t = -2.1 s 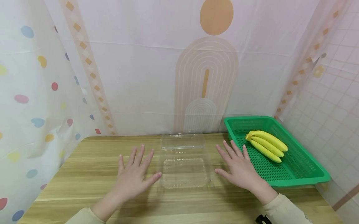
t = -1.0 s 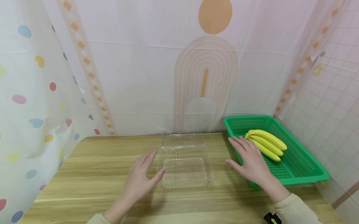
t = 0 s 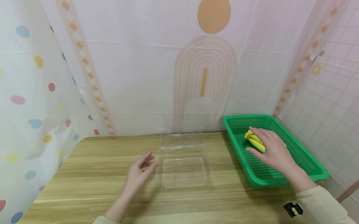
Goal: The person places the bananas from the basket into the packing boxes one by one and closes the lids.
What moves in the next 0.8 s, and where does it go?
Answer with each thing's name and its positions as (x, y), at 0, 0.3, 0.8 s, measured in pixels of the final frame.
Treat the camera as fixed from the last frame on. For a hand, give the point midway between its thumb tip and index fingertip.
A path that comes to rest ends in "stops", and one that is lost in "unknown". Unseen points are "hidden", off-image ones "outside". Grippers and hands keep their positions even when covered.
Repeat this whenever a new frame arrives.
right hand: (239, 139) (244, 135) (249, 131)

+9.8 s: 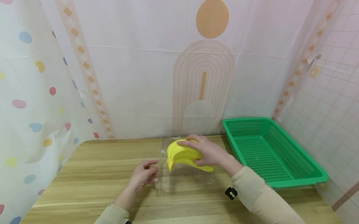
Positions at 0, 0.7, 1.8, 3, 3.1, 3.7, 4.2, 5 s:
bunch of yellow bananas: (186, 154) (182, 165) (181, 168) (182, 165) stops
left hand: (151, 164) (151, 164) (151, 164) (151, 164) (151, 164) (150, 164) (151, 163) (147, 149)
right hand: (178, 152) (172, 161) (171, 165) (174, 157) (175, 155) (183, 148) (191, 143) (198, 139)

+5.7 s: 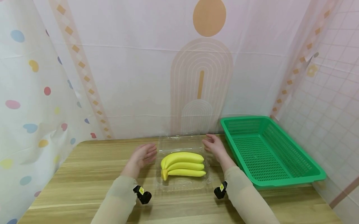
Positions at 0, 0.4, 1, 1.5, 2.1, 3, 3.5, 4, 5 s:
clear plastic clamshell box: (182, 164) (182, 164) (181, 159) (181, 157) (181, 158) (182, 161) (182, 163) (182, 166) (182, 167)
left hand: (146, 144) (149, 144) (148, 140) (147, 138) (148, 136) (147, 143) (147, 148) (146, 154) (147, 164)
right hand: (196, 137) (195, 138) (196, 135) (195, 132) (196, 133) (198, 140) (199, 144) (200, 150) (201, 160)

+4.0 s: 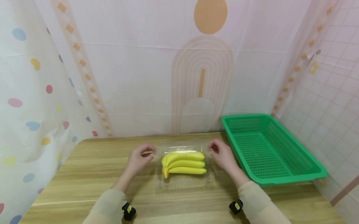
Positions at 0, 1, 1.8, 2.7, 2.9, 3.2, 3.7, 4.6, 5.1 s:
left hand: (147, 153) (148, 162) (148, 163) (148, 167) (149, 168) (149, 168) (148, 171) (150, 175) (150, 176)
right hand: (201, 149) (202, 158) (201, 159) (202, 162) (203, 162) (203, 162) (205, 164) (202, 166) (202, 168)

